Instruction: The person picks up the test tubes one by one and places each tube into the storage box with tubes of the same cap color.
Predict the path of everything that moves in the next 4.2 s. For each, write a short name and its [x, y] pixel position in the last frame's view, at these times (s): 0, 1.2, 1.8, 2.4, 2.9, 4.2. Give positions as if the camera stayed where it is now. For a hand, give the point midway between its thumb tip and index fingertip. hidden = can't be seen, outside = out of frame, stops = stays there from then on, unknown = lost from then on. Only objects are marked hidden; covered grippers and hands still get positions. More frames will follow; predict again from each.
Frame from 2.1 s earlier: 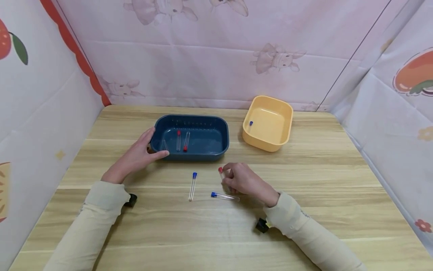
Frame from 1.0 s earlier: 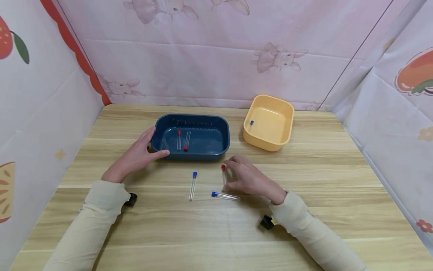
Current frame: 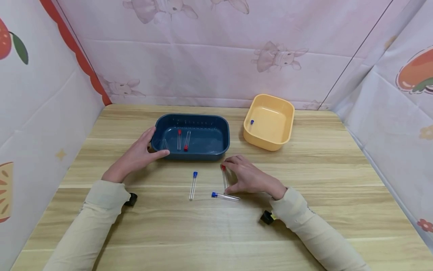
red-capped test tube: [225, 177] [227, 175] [229, 173] [227, 161] [216, 147] [201, 132]
right hand: [220, 178] [222, 176] [224, 173] [223, 161] [212, 147] [196, 133]

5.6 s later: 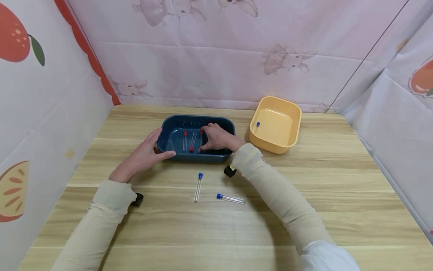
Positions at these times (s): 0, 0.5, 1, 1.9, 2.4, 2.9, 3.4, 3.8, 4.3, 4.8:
right hand: [197, 139] [198, 140] [197, 136] [211, 131] [225, 129] [246, 128] [270, 129] [285, 132] [292, 135] [294, 136]

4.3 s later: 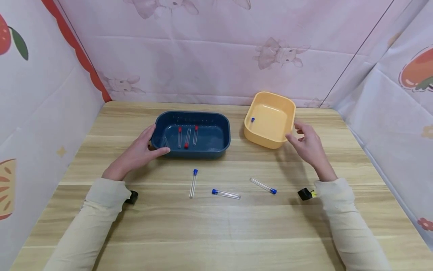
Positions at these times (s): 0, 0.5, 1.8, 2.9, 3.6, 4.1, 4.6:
yellow storage box: [270, 120] [270, 120] [270, 120] [274, 132] [276, 137] stops
right hand: [287, 129] [289, 130] [289, 114] [288, 137] [290, 150] [288, 153] [295, 149]

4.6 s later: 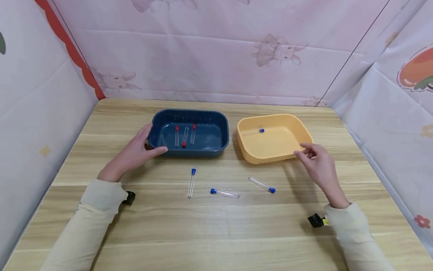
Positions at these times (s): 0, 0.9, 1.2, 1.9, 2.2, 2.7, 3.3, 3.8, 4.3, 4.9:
right hand: [294, 149] [301, 137] [299, 138] [301, 142] [302, 142] [302, 145] stops

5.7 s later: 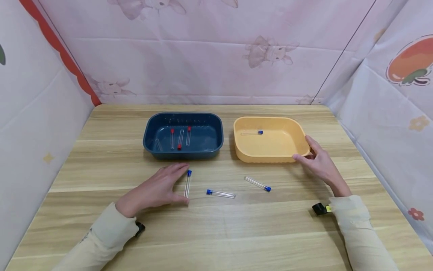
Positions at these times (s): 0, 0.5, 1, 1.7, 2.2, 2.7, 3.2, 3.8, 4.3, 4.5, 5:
blue-capped test tube: [187, 184] [188, 184] [188, 184] [189, 185] [202, 183] [223, 169] [240, 151] [256, 138] [268, 136] [270, 135] [271, 137]

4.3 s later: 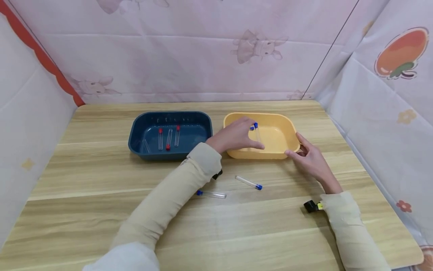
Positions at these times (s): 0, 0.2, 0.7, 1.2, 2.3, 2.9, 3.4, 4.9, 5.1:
left hand: [256, 135] [259, 136] [261, 138] [260, 140] [258, 132] [252, 128] [236, 146] [212, 191] [212, 193]

